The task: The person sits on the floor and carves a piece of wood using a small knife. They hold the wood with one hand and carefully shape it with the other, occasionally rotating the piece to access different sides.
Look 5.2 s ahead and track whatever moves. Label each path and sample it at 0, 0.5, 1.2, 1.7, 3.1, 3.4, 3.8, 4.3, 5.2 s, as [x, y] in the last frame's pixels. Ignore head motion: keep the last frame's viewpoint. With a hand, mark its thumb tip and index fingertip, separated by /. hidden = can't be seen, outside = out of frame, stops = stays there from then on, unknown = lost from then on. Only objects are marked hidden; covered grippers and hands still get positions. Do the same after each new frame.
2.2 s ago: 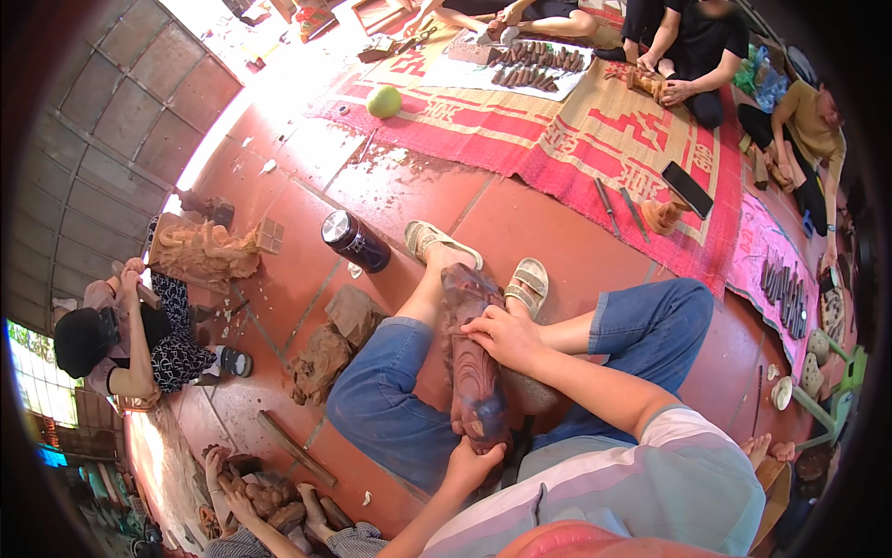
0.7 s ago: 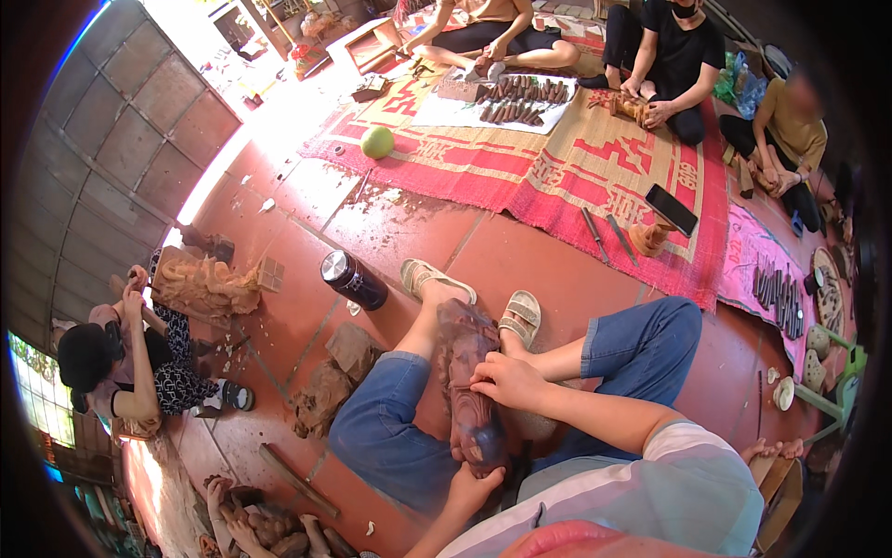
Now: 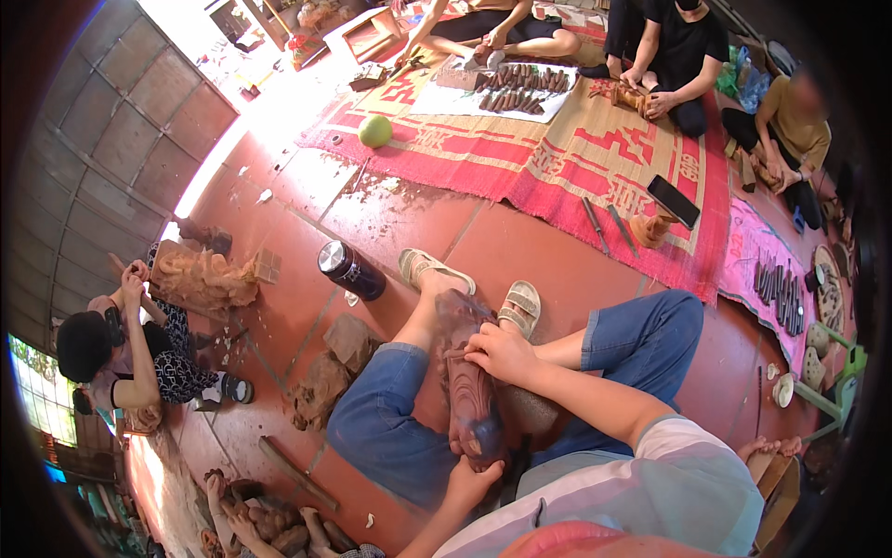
small carving knife: [454, 354] [453, 353] [452, 352] hidden [508, 313] [457, 355] [457, 357] [467, 365] [474, 351]
right hand: [470, 357]/[475, 350] [474, 375]/[476, 370] [469, 354]/[471, 353] [481, 379]/[484, 375] [519, 320]/[518, 314] [476, 355]/[473, 348] [478, 358]/[477, 354] [485, 367]/[482, 362] [487, 354]/[485, 349]

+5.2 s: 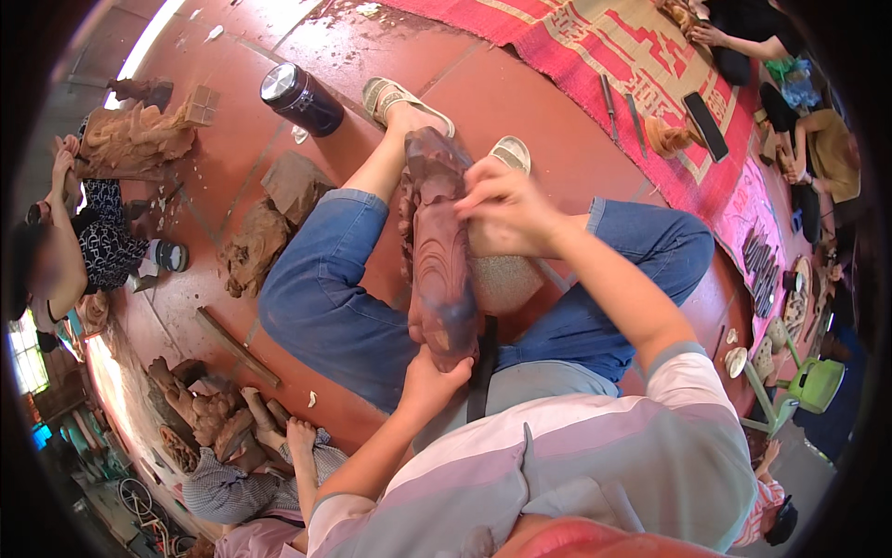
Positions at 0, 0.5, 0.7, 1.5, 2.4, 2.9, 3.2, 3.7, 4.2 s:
small carving knife: [449, 209] [433, 209] [441, 199] [448, 216] [489, 179] [465, 185] [488, 186] [477, 180] [439, 223]
right hand: [464, 216]/[463, 208] [457, 212]/[455, 204] [467, 188]/[465, 178] [467, 219]/[464, 211] [504, 185]/[508, 179] [487, 194]/[488, 187] [496, 188]/[495, 185] [497, 190]/[498, 185] [463, 211]/[463, 204]

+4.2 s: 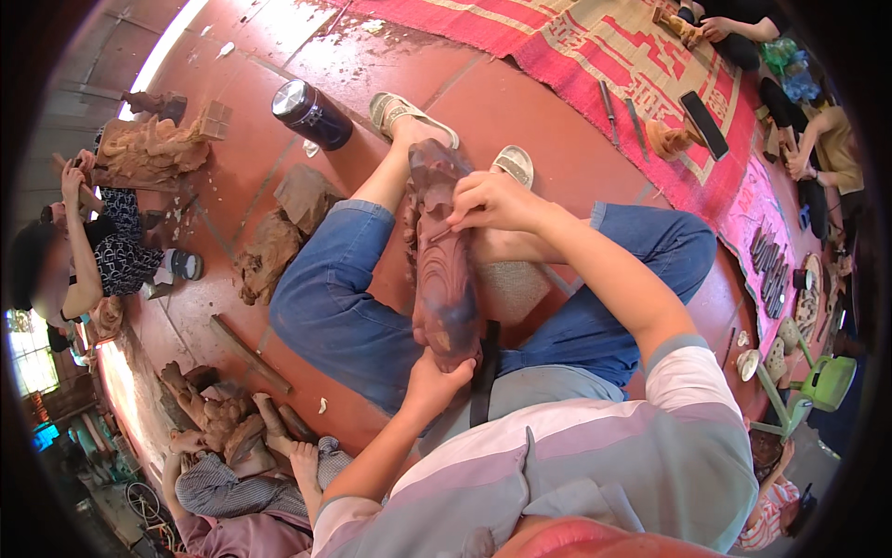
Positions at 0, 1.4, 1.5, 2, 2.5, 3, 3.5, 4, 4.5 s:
dark reddish carved wooden statue: [442, 251] [445, 251] [448, 248] [449, 248] [448, 246] [446, 251] [492, 266] [522, 182] [480, 192]
small carving knife: [443, 232] [438, 193] [478, 184] [506, 182] [509, 188] [538, 224] [587, 295] [569, 142] [481, 130]
left hand: [471, 362]/[456, 344] [469, 367]/[456, 348] [471, 365]/[458, 348] [476, 364]/[460, 348] [475, 360]/[456, 341] [470, 353]/[459, 336] [510, 274]/[527, 255] [516, 131]/[560, 150] [438, 143]/[488, 182]
right hand: [466, 219]/[466, 212] [466, 194]/[462, 188] [495, 187]/[492, 181] [521, 186]/[527, 181] [516, 191]/[522, 187] [560, 182]/[562, 173] [551, 310]/[530, 271] [561, 186]/[530, 124] [491, 157]/[470, 134]

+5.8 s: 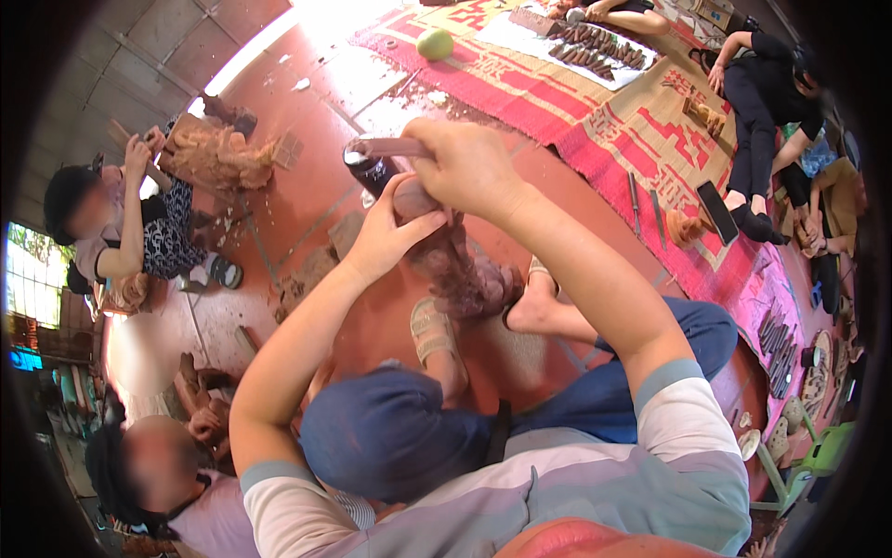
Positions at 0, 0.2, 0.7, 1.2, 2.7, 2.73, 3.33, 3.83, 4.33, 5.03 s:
dark reddish carved wooden statue: [449, 258] [437, 235] [418, 221] [406, 250] [407, 260] [405, 260] [405, 252] [419, 244] [415, 247] [417, 251]
small carving knife: [390, 146] [417, 87] [518, 257] [518, 255] [516, 245] [516, 246] [511, 251] [506, 253] stops
left hand: [439, 216]/[425, 176] [419, 189]/[413, 160] [381, 152]/[389, 146] [337, 172]/[350, 172] [328, 188]/[337, 189] [329, 188]/[337, 189] [335, 185]/[342, 184] [348, 164]/[375, 163] [346, 162]/[371, 161] [364, 178]/[375, 174]
right hand: [416, 151]/[413, 143] [409, 105]/[406, 96] [516, 258]/[513, 251] [506, 258]/[503, 257] [505, 257]/[503, 256] [505, 258]/[503, 255] [504, 261]/[506, 259] [498, 264]/[496, 263] stops

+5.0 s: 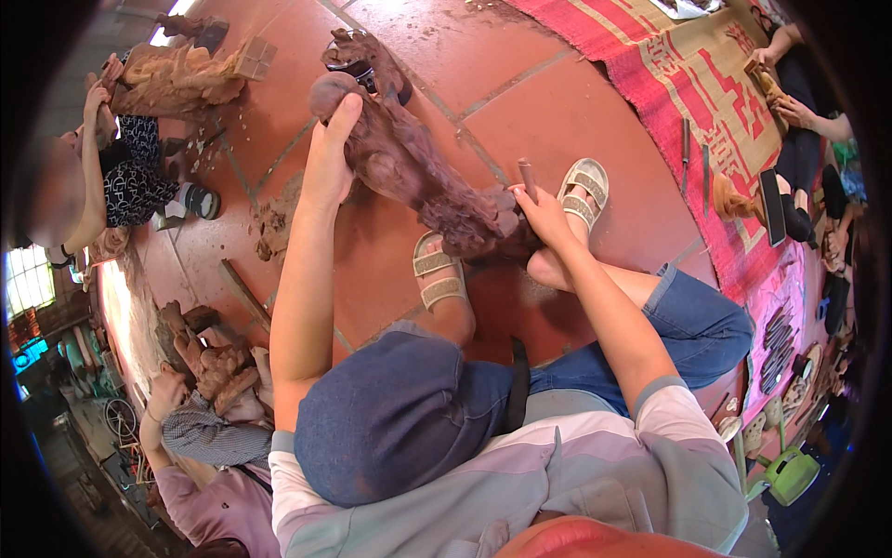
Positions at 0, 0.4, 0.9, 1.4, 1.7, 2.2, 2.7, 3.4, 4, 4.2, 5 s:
dark reddish carved wooden statue: [422, 174] [417, 179] [420, 195] [419, 212] stops
small carving knife: [528, 181] [518, 183] [516, 200] [554, 213] [557, 228] [545, 245] [583, 188] [625, 188] [625, 188] [625, 188] hidden
flat black bar: hidden hidden hidden hidden hidden hidden hidden hidden [644, 343] [643, 313] [629, 207]
left hand: [351, 95]/[367, 85] [341, 83]/[360, 85] [350, 88]/[365, 93] [326, 119]/[340, 124] [340, 140]/[345, 142] [349, 148]/[352, 154] [351, 156]/[343, 159] [362, 224]/[336, 214] [366, 261]/[400, 271] [370, 275]/[402, 270] [412, 302]/[422, 287]
right hand: [516, 189]/[513, 190] [508, 192]/[512, 203] [506, 215]/[510, 221] [545, 223]/[551, 203] [556, 241]/[553, 218] [543, 251]/[541, 236] [572, 212]/[572, 195] [675, 178]/[672, 173] [646, 356]/[661, 345] [632, 328]/[646, 320] [705, 208]/[705, 206]

